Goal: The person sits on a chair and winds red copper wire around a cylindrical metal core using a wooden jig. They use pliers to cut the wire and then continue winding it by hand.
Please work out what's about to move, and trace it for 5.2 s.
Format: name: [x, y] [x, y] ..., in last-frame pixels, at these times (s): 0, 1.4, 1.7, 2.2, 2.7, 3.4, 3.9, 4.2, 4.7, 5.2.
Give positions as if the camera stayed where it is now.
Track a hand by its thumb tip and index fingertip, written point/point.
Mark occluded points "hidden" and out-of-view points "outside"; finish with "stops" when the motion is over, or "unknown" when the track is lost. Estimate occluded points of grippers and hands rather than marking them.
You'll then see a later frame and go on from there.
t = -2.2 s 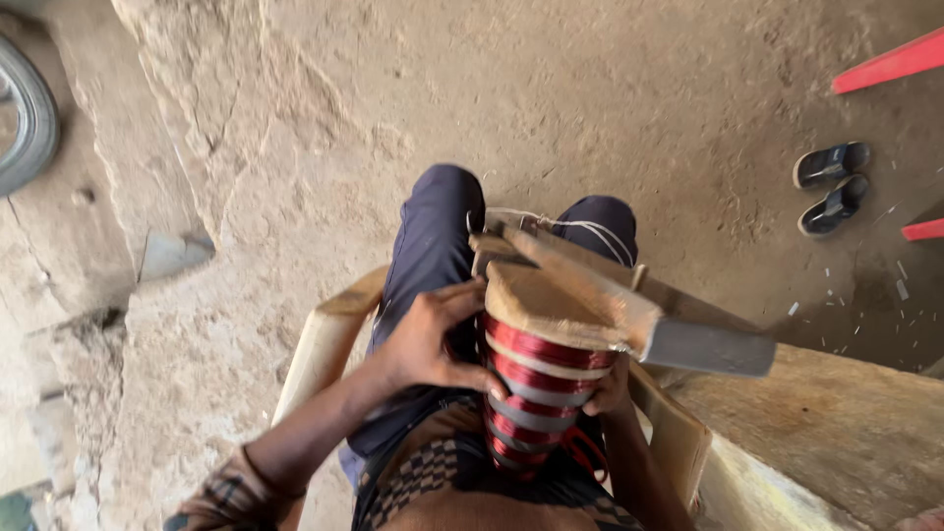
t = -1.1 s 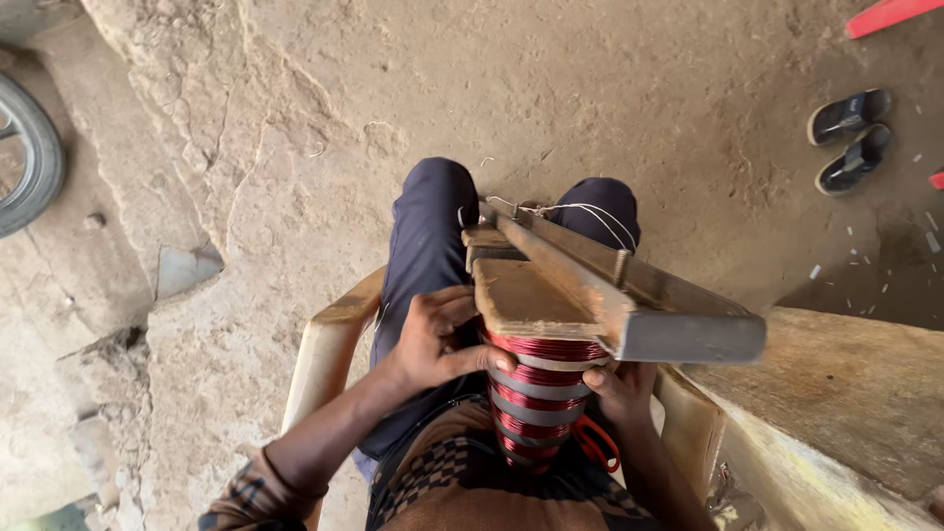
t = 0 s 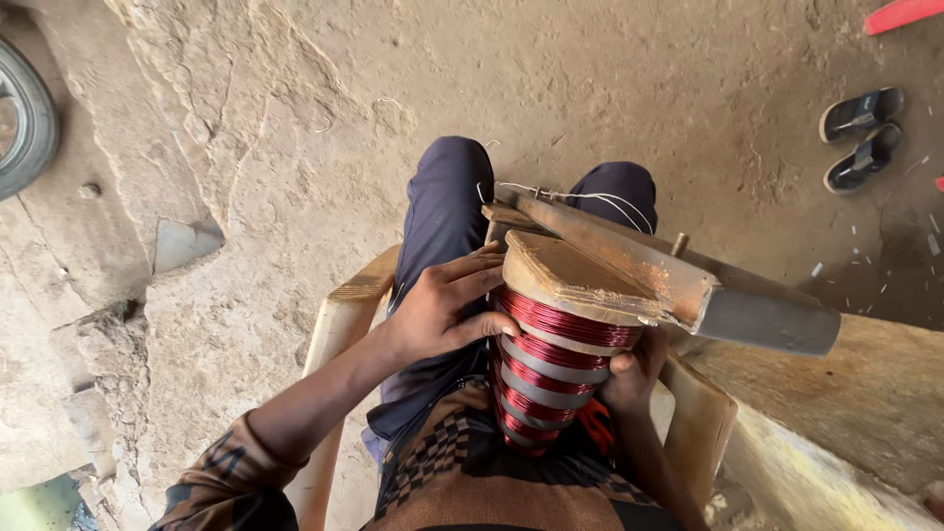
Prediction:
stepped cone winding jig with wooden plate: [593, 283] [572, 281] [565, 284] [576, 283] [577, 284] [583, 275] [573, 275] [570, 277] [574, 277] [578, 280]
left hand: [505, 338]/[509, 272] [516, 341]/[498, 307] [521, 351]/[498, 311] [536, 351]/[503, 323] [519, 349]/[487, 284] [513, 346]/[501, 270] [490, 379]/[501, 271] [492, 389]/[495, 282] [496, 385]/[505, 274] [500, 391]/[506, 279]
right hand: [633, 353]/[626, 307] [602, 353]/[632, 321] [594, 355]/[622, 327] [598, 362]/[635, 318] [606, 365]/[647, 308] [591, 428]/[582, 306] [575, 406]/[595, 290] [570, 421]/[579, 307] [569, 406]/[597, 296] [590, 419]/[625, 291]

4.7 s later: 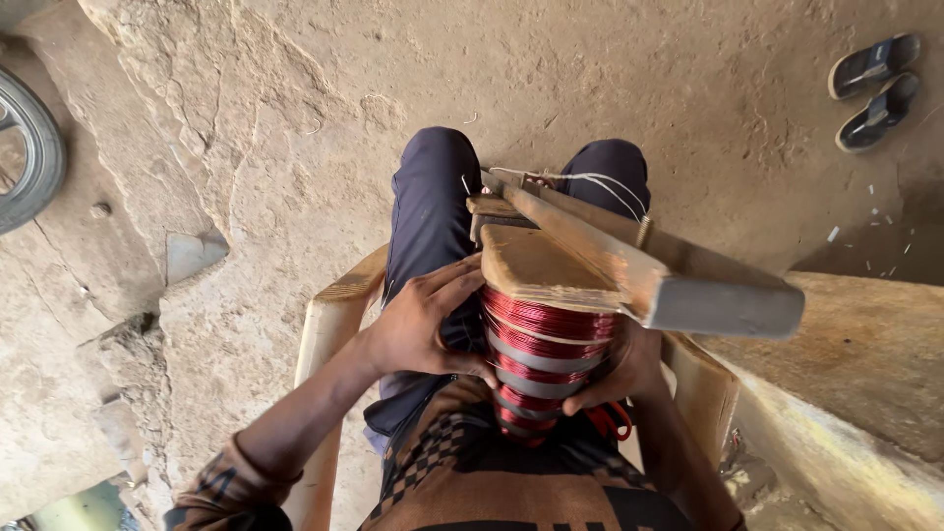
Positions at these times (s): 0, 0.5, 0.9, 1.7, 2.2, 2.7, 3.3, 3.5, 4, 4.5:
stepped cone winding jig with wooden plate: [563, 268] [564, 271] [586, 287] [572, 290] [577, 290] [575, 291] [577, 277] [575, 291] [572, 290] [567, 288]
red copper wire coil: [543, 351] [545, 362] [567, 380] [554, 368] [554, 369] [556, 371] [558, 358] [553, 370] stops
left hand: [488, 381]/[491, 269] [492, 387]/[490, 274] [503, 423]/[498, 299] [494, 412]/[503, 287] [488, 413]/[493, 293] [504, 418]/[509, 300] [509, 410]/[506, 286] [502, 413]/[515, 293] [510, 422]/[514, 300] [500, 417]/[487, 310]
right hand: [567, 399]/[589, 286] [584, 411]/[615, 279] [594, 434]/[628, 292] [580, 433]/[586, 313] [588, 423]/[604, 300] [598, 419]/[621, 283] [589, 431]/[582, 308] [576, 417]/[589, 301] [586, 431]/[579, 316] [587, 427]/[582, 302]

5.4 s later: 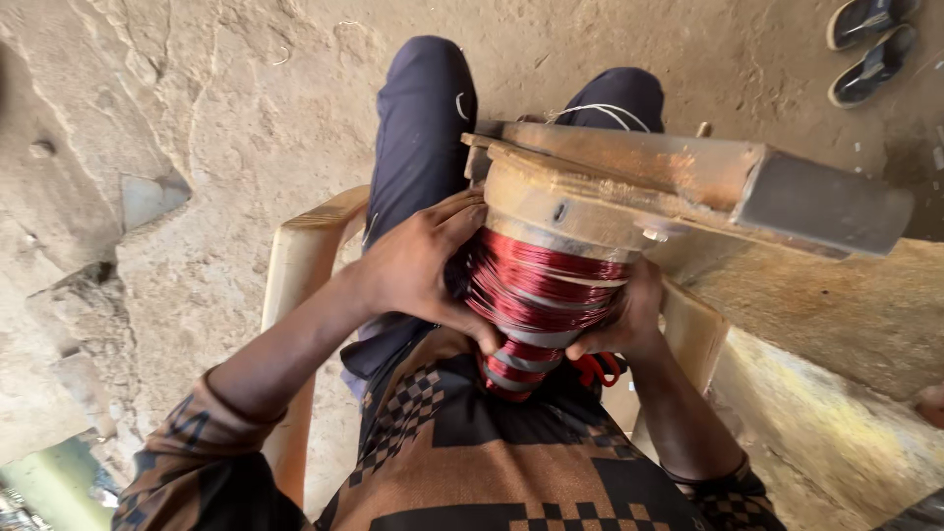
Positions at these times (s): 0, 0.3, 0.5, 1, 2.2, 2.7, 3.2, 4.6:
stepped cone winding jig with wooden plate: [569, 212] [565, 211] [573, 211] [567, 216] [559, 209] [514, 224] [512, 60] outside
red copper wire coil: [540, 298] [546, 296] [539, 299] [541, 308] [535, 305] [492, 318] [465, 206] [532, 40]
left hand: [476, 353]/[488, 214] [500, 342]/[496, 217] [493, 339]/[500, 224] [499, 350]/[502, 250] [489, 346]/[479, 232] [458, 341]/[452, 256] [499, 213]/[483, 40] [575, 25]/outside
right hand: [571, 358]/[594, 240] [586, 357]/[577, 245] [577, 337]/[590, 238] [577, 358]/[567, 262] [570, 355]/[589, 246] [530, 359]/[542, 245] [632, 273]/[725, 131] [617, 157]/[635, 80]

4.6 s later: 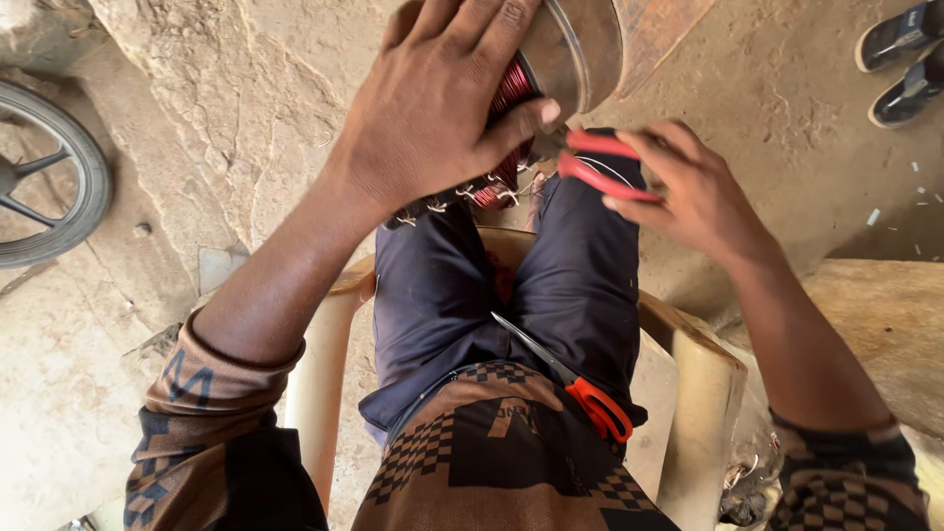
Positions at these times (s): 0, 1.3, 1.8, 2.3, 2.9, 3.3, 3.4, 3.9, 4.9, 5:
stepped cone winding jig with wooden plate: [575, 52] [590, 73] [597, 80] [593, 85] [601, 85] [600, 89] [593, 90] [588, 92] [596, 98] [598, 96]
red-handled pliers: [590, 158] [580, 165] [563, 183] [552, 185] [558, 190] [578, 178] [542, 185] [548, 185] [557, 183] [540, 191]
left hand: [543, 108]/outside [541, 125]/outside [546, 128]/[557, 2] [552, 142]/[564, 10] [554, 147]/[572, 5] [554, 143]/[571, 9] [552, 144]/[572, 10] [550, 146]/[578, 11] [556, 144]/[567, 24] [557, 141]/[568, 22]
right hand: [621, 209]/[630, 138] [586, 197]/[586, 144] [585, 213]/[578, 149] [588, 213]/[582, 151] [594, 221]/[584, 162] [589, 214]/[588, 154] [587, 219]/[586, 154] [585, 221]/[584, 169] [575, 217]/[583, 176] [573, 220]/[573, 167]

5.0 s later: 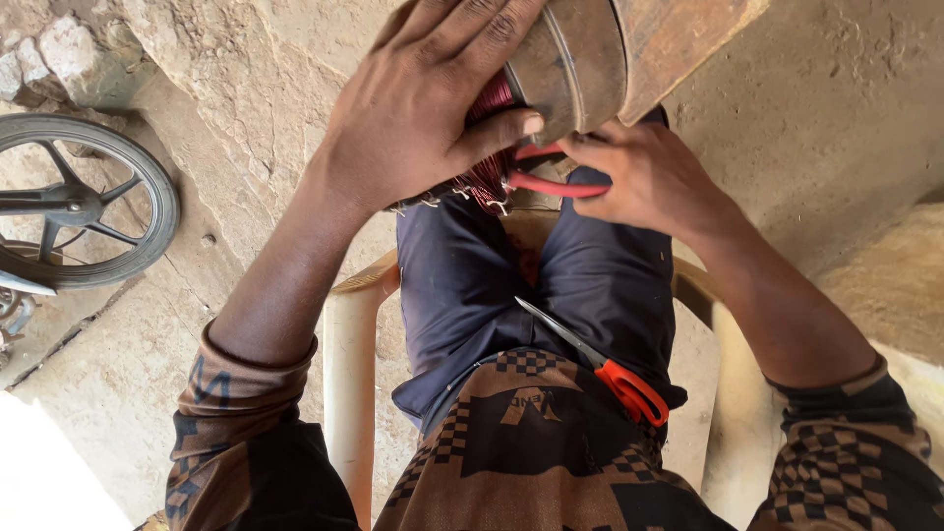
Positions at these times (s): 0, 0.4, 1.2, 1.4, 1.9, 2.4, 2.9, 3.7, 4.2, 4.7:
stepped cone winding jig with wooden plate: [590, 62] [584, 51] [528, 83] [524, 80] [505, 141] [494, 140] [504, 148] [488, 113] stops
red copper wire coil: [491, 118] [489, 113] [518, 180] [522, 170] [543, 245] [536, 249] [537, 271] [542, 371] [478, 459] [441, 375]
red-handled pliers: [546, 170] [607, 151] [606, 357] [603, 406] stops
left hand: [536, 120]/outside [533, 110]/outside [564, 166]/[482, 61] [568, 160]/[470, 68] [555, 348]/[456, 152] [519, 374]/[435, 190] [514, 365]/[452, 211] [510, 401]/[514, 336] [463, 529]/[460, 463] [403, 431]/[439, 366]
right hand: [583, 197]/[578, 141] [642, 210]/[637, 130] [617, 415]/[638, 315] [539, 394]/[622, 232] [529, 375]/[623, 200] [551, 373]/[637, 196] [554, 382]/[635, 210] [558, 402]/[582, 341] outside/[500, 467] [475, 422]/[464, 352]

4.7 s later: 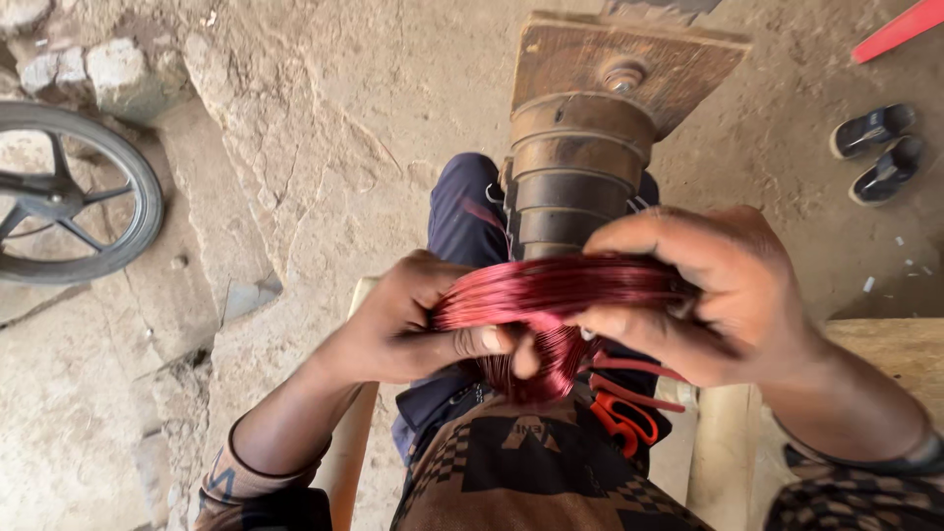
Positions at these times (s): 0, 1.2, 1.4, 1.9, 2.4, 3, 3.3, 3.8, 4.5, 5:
red copper wire coil: [549, 310] [735, 397] [750, 394] [767, 312] [774, 308] [767, 342] [736, 314] [727, 316] [759, 296] [769, 326]
left hand: [506, 358]/[527, 321] [689, 293]/[735, 353] [724, 242]/[716, 369] [771, 314]/[781, 261] [759, 282]/[787, 184] [751, 277]/[697, 129] [609, 256]/[629, 244] [717, 240]/[730, 267] [771, 306]/[753, 236] [722, 313]/[733, 247]
right hand: [587, 329]/[581, 282] [734, 334]/[756, 341] [744, 302]/[769, 311] [778, 262]/[818, 282] [782, 242]/[811, 277] [780, 231]/[830, 285] [820, 228]/[832, 270] [879, 277]/[862, 299] [810, 228]/[809, 250] [859, 294]/[874, 292]

